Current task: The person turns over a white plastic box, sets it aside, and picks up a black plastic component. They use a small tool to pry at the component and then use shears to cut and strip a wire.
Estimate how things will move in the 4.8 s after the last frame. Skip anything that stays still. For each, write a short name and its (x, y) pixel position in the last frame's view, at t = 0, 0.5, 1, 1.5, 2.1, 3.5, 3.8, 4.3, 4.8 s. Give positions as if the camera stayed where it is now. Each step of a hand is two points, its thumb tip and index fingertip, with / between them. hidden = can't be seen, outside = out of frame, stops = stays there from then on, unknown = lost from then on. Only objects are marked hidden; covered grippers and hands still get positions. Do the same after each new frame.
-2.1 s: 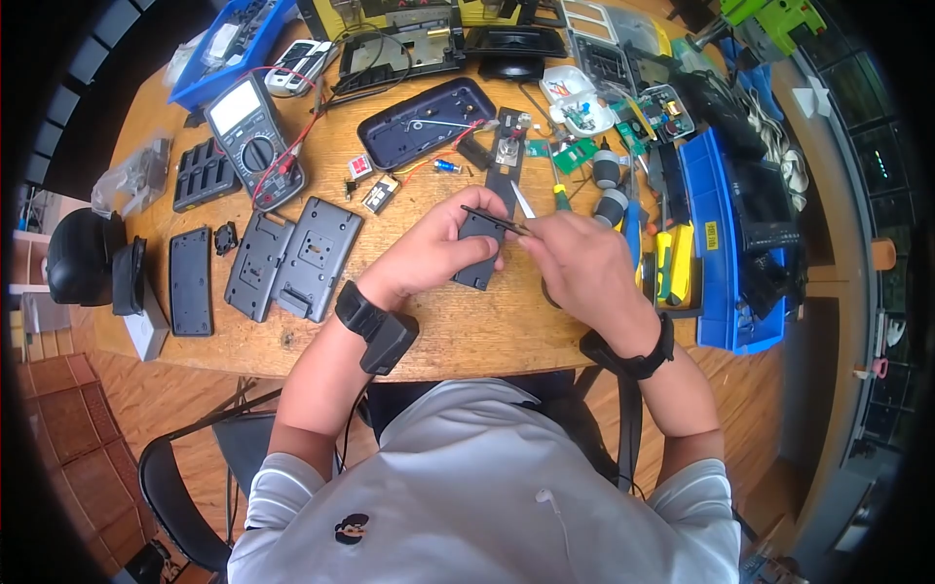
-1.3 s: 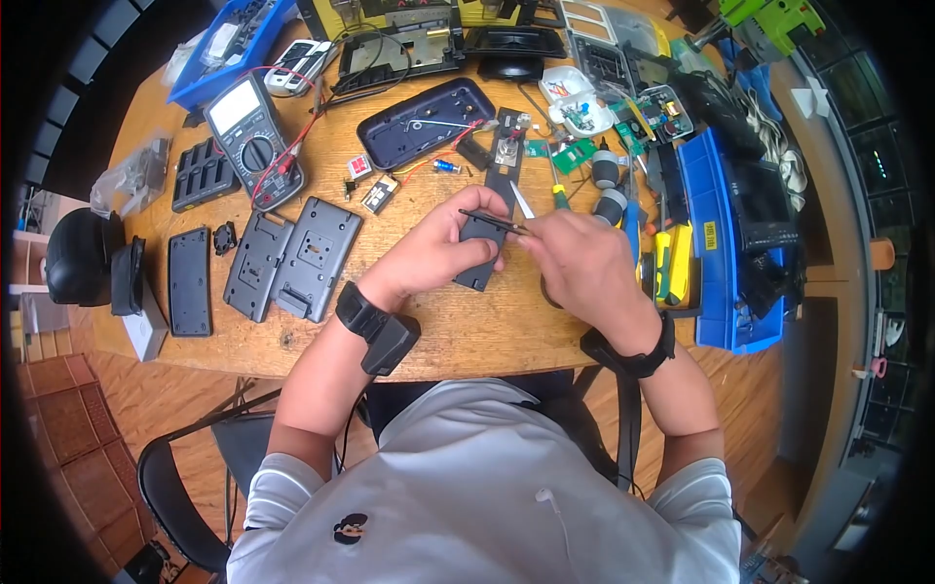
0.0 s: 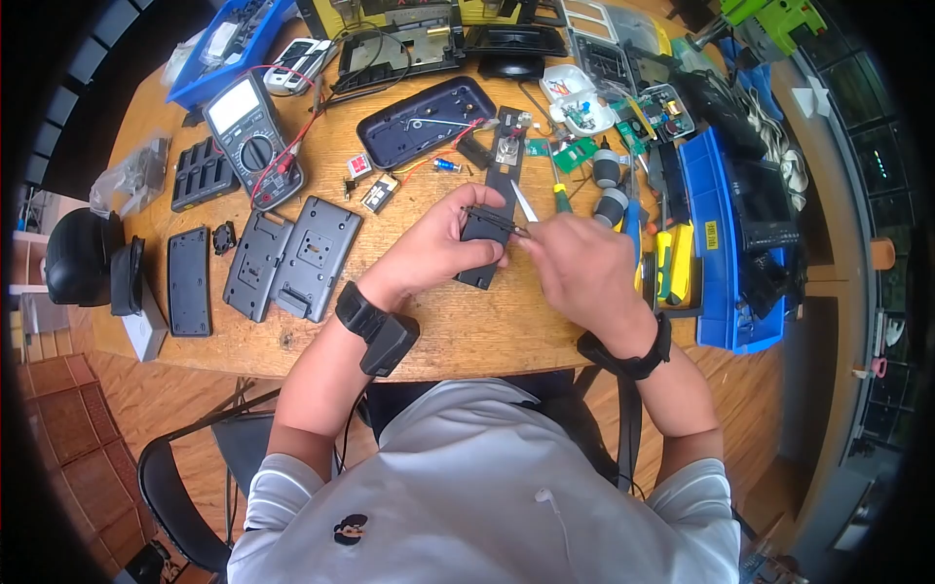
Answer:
small black rectangular plastic casing: (482, 247) (483, 245) (484, 237) (486, 231) (496, 246) (485, 203) (480, 208) (485, 223) (488, 248)
thin black pry tool: (503, 223) (505, 226) (508, 226) (504, 228) (520, 255) (525, 207) (514, 223) (504, 256) (496, 292)
left hand: (499, 254)/(505, 206) (503, 251)/(509, 214) (501, 238)/(512, 206) (511, 250)/(514, 203) (508, 274)/(525, 220) (432, 163)/(503, 172) (432, 163)/(501, 180) (451, 171)/(508, 208) (473, 191)/(516, 243)
right hand: (530, 244)/(543, 243) (529, 244)/(540, 242) (537, 239)/(541, 235) (536, 239)/(538, 233) (559, 262)/(557, 256) (541, 232)/(555, 227) (538, 240)/(546, 229) (540, 263)/(540, 253) (547, 285)/(548, 280)

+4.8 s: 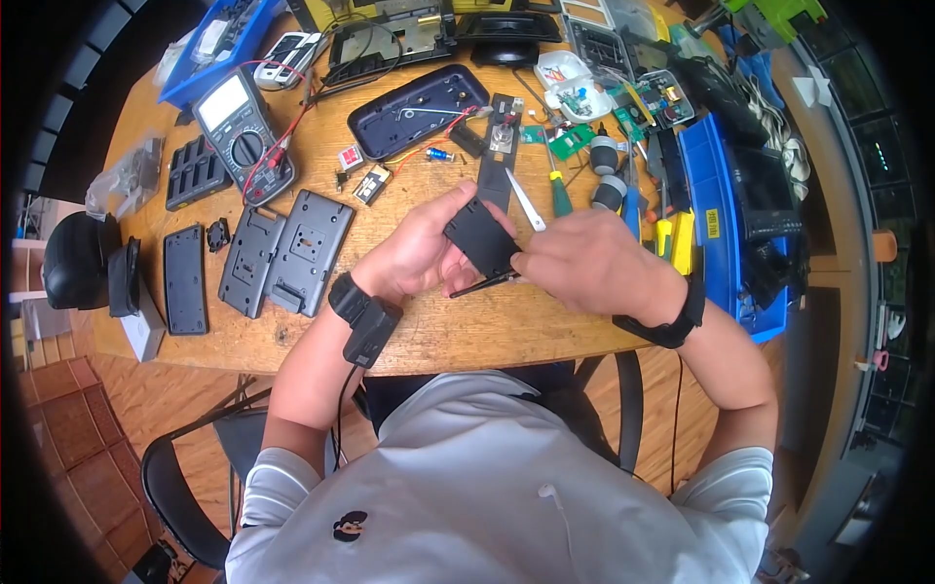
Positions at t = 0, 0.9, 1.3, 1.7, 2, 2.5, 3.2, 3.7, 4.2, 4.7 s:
small black rectangular plastic casing: (482, 238) (471, 288) (467, 217) (450, 198) (445, 202) (447, 206) (448, 205) (463, 217) (468, 244) (470, 266)
thin black pry tool: (489, 283) (465, 359) (490, 273) (528, 193) (509, 197) (499, 201) (485, 218) (485, 243) (472, 291) (467, 335)
left hand: (466, 179)/(511, 232) (499, 240)/(496, 293) (438, 159)/(497, 210) (382, 151)/(488, 155) (373, 160)/(490, 155) (384, 170)/(488, 155) (395, 155)/(492, 169) (427, 161)/(508, 202) (451, 179)/(512, 235) (467, 197)/(501, 266)
right hand: (542, 275)/(543, 269) (519, 332)/(524, 323) (537, 275)/(541, 262) (539, 228)/(554, 231) (526, 229)/(539, 229) (520, 233)/(534, 232) (517, 238)/(533, 235) (538, 255)/(542, 249) (532, 284)/(534, 279) (523, 316)/(531, 308)

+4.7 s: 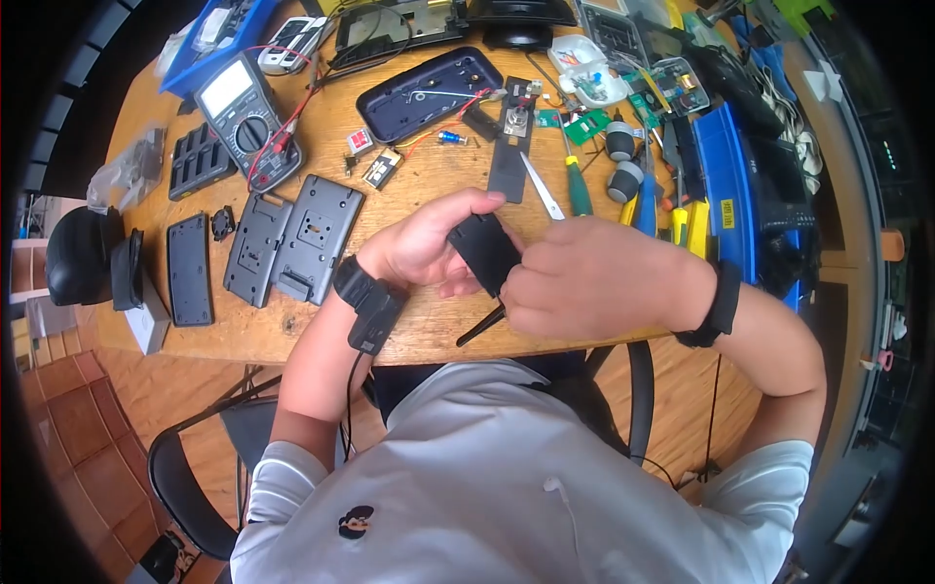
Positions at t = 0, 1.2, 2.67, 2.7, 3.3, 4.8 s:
small black rectangular plastic casing: (486, 253) (448, 148) (455, 167) stops
thin black pry tool: (484, 324) (512, 105) (490, 123) (490, 123) (482, 130) (474, 138)
left hand: (483, 181)/(518, 253) (409, 143)/(463, 103) (464, 152)/(461, 120) (464, 152)/(460, 121) (468, 152)/(468, 125) (472, 160)/(466, 128)
right hand: (542, 305)/(550, 297) (523, 137)/(524, 144) (503, 152)/(511, 152) (502, 152)/(510, 153) (500, 156)/(510, 157) (497, 161)/(509, 160)

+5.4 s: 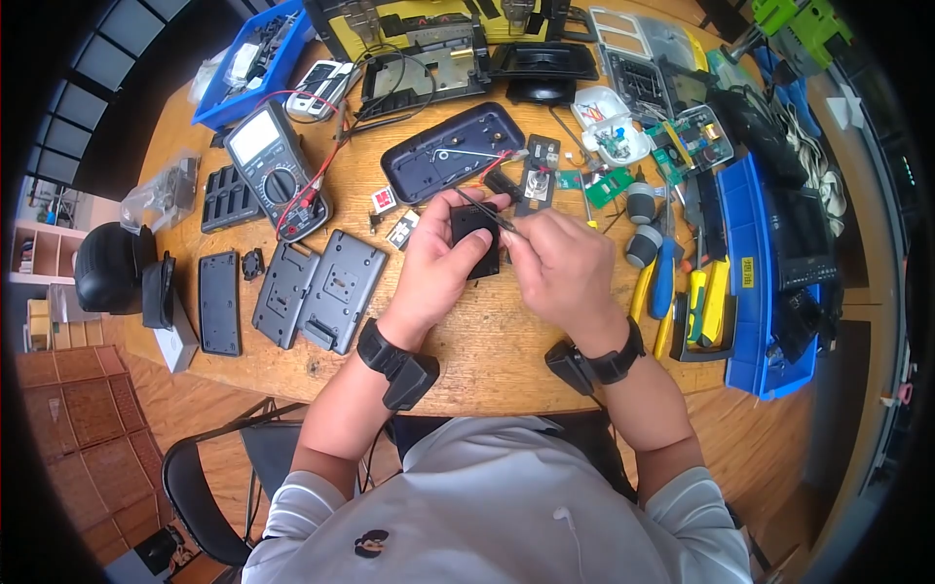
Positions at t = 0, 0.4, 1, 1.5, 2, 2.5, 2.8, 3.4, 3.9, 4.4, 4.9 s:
small black rectangular plastic casing: (475, 238) (475, 234) (476, 243) (471, 239) (459, 233) (459, 235) (461, 238) (459, 239) (463, 247) (458, 244) (453, 241)
thin black pry tool: (491, 213) (493, 211) (478, 221) (469, 226) (462, 222) (483, 219) (488, 225) (472, 229) (470, 253) (475, 253) (462, 244)
left hand: (488, 233)/(483, 197) (489, 235)/(485, 201) (488, 247)/(489, 200) (495, 241)/(484, 207) (488, 239)/(470, 201) (495, 247)/(471, 205) (500, 252)/(475, 209) (494, 253)/(472, 211) (498, 269)/(480, 225) (497, 271)/(478, 223) (487, 265)/(468, 214)
right hand: (510, 236)/(525, 240) (512, 235)/(529, 240) (510, 245)/(517, 238) (502, 252)/(509, 243) (492, 253)/(500, 242) (475, 267)/(470, 249) (476, 269)/(482, 239) (488, 269)/(488, 244) (509, 269)/(497, 249) (502, 266)/(494, 243) (496, 257)/(487, 243)

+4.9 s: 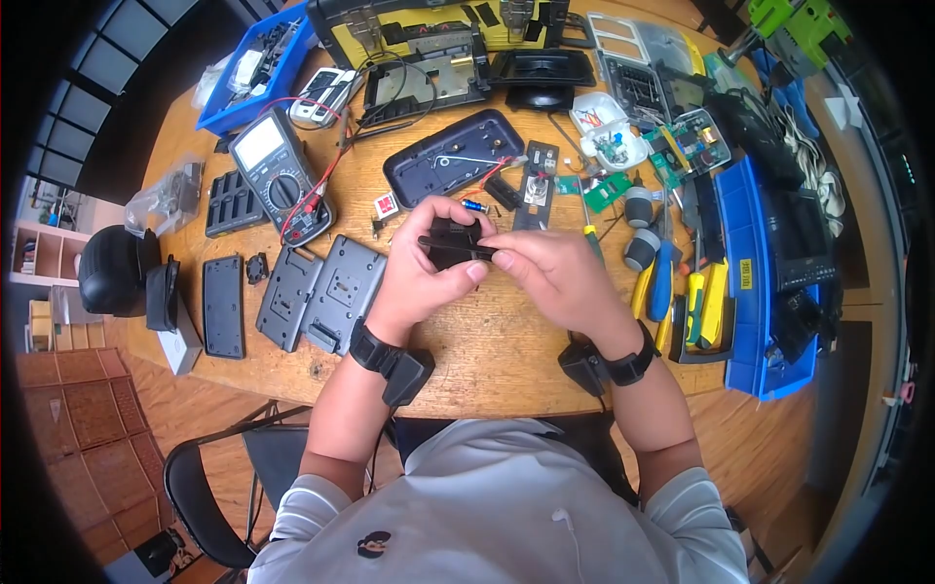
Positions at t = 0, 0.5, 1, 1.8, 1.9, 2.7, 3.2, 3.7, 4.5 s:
small black rectangular plastic casing: (453, 245) (451, 245) (472, 250) (469, 253) (468, 254) (475, 259) (470, 269) (463, 265) (464, 278)
thin black pry tool: (462, 248) (460, 245) (488, 254) (479, 258) (479, 259) (518, 284) (505, 297) (493, 289) (492, 297)
left hand: (486, 268)/(468, 219) (474, 261)/(461, 218) (505, 273)/(489, 228) (501, 277)/(482, 233) (502, 277)/(483, 233) (505, 290)/(492, 243) (495, 307)/(489, 254) (487, 303)/(485, 244) (487, 315)/(490, 264)
right hand: (495, 261)/(487, 247) (494, 260)/(486, 246) (512, 266)/(507, 250) (502, 271)/(503, 259) (503, 271)/(505, 260) (504, 258)/(508, 299) (497, 276)/(497, 306) (487, 268)/(491, 288) (488, 281)/(496, 308)

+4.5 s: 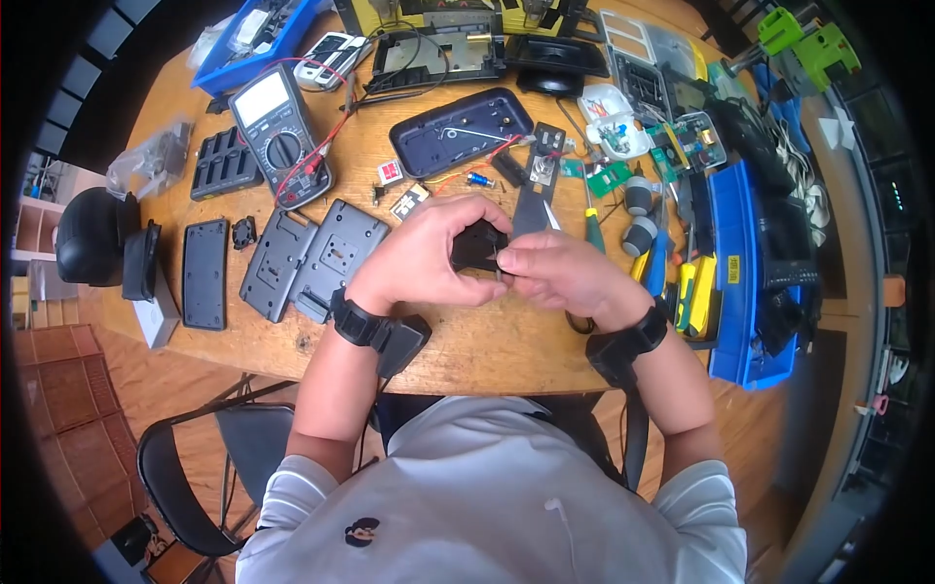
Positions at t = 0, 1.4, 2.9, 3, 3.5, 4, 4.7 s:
small black rectangular plastic casing: (476, 247) (494, 269) (488, 231) (491, 232) (480, 230) (485, 223) (492, 216)
thin black pry tool: (501, 269) (506, 281) (533, 256) (538, 256) (549, 201) (534, 206) (528, 192)
left hand: (497, 286)/(503, 235) (503, 295)/(513, 246) (530, 273)/(511, 204) (531, 272)/(514, 196) (496, 238)/(499, 164) (486, 240)/(499, 169) (494, 252)/(506, 181)
right hand: (500, 252)/(504, 281) (501, 271)/(518, 293) (523, 235)/(531, 265) (527, 233)/(531, 264) (562, 200)/(558, 248) (552, 208)/(546, 243) (542, 208)/(537, 236)

